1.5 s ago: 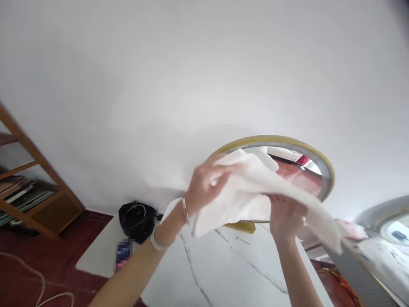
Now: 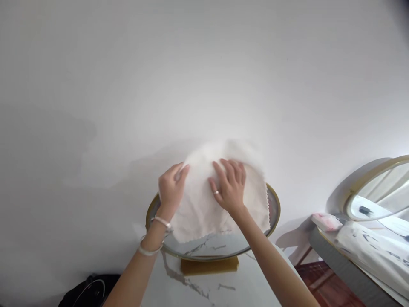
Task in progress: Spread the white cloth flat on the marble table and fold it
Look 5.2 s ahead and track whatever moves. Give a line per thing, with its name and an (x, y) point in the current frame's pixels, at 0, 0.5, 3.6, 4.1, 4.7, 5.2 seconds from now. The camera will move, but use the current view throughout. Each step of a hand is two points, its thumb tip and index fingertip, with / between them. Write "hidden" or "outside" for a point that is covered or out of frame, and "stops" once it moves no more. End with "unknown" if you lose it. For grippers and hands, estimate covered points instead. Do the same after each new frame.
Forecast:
white cloth: (214, 189) (202, 196) (221, 208) (217, 259) (257, 213) (247, 278)
left hand: (189, 167)/(189, 168) (185, 186)/(179, 170) (208, 206)/(201, 191) (213, 273)/(213, 260) (264, 220)/(269, 206) (228, 299)/(226, 285)
right hand: (210, 180)/(213, 164) (196, 185)/(195, 169) (231, 200)/(224, 188) unknown

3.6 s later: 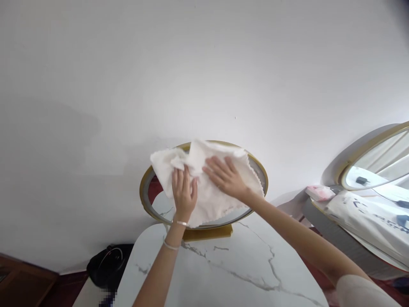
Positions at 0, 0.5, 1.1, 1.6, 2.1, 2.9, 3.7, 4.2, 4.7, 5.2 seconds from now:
white cloth: (208, 183) (212, 228) (246, 187) (239, 240) (243, 252) (240, 279) (242, 286) (243, 290) (242, 294) (244, 298)
left hand: (196, 182)/(189, 169) (209, 238)/(209, 228) (251, 192)/(256, 179) (222, 256)/(220, 247) (221, 258)/(208, 249) outside/(204, 281) outside outside outside outside

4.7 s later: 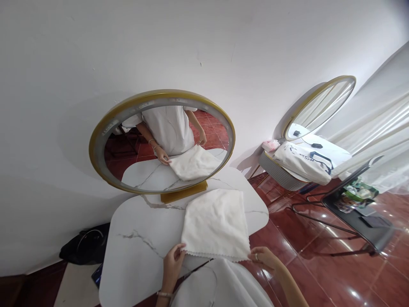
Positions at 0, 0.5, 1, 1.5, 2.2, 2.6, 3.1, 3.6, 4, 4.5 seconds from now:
white cloth: (216, 225) (217, 227) (218, 223) (223, 202) (257, 184) (269, 243) (238, 213) (233, 209) (227, 199) (233, 208)
left hand: (184, 250)/(185, 247) (186, 252)/(187, 250) (185, 245)/(186, 243) (188, 209)/(190, 207) (211, 188)/(204, 189) unknown

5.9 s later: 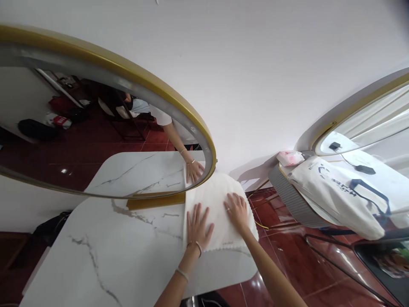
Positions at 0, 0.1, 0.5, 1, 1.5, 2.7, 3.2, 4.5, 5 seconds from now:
white cloth: (219, 213) (218, 224) (214, 243) (215, 244) (159, 254) (135, 264) (153, 255) (117, 232) (111, 249)
left hand: (210, 222)/(209, 208) (208, 237)/(207, 221) (187, 226)/(187, 219) (200, 210)/(196, 197) (149, 219)/(143, 206) (118, 282)/(117, 261) (140, 272)/(134, 248) (103, 205)/(105, 196) (112, 220)/(115, 206)
right hand: (226, 204)/(228, 194) (225, 221)/(227, 207) (219, 247)/(223, 229) (218, 252)/(220, 232) (154, 295)/(151, 262) (144, 231)/(148, 215) (166, 224)/(173, 208) (104, 207)/(111, 196) (118, 224)/(123, 207)

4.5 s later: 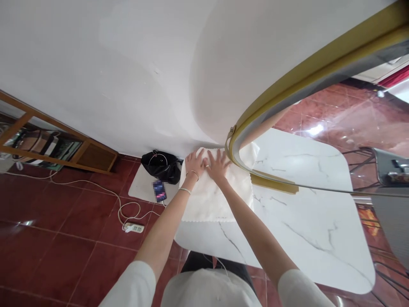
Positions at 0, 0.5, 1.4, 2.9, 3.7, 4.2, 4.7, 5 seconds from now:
white cloth: (216, 188) (218, 202) (207, 208) (228, 214) (237, 220) (279, 248) hidden hidden
left hand: (204, 159)/(203, 150) (215, 176)/(217, 165) (192, 207)/(189, 191) (213, 210)/(211, 194) (224, 211)/(216, 197) (277, 225)/(296, 217) unknown
right hand: (205, 161)/(208, 152) (222, 183)/(226, 169) (192, 228)/(194, 206) (215, 232)/(218, 212) (228, 235)/(229, 215) (256, 252)/(258, 232) unknown

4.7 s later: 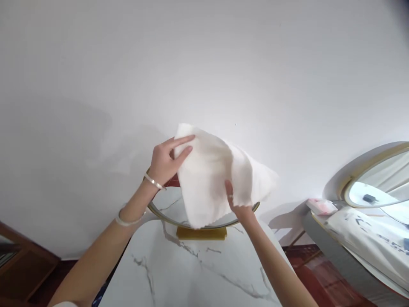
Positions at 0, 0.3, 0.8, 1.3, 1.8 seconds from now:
white cloth: (217, 175) (212, 170) (223, 178) (188, 180) (211, 176)
left hand: (191, 151)/(194, 141) (192, 145)/(197, 141) (231, 160)/(236, 161) (161, 165)/(162, 154) (219, 152)/(225, 145)

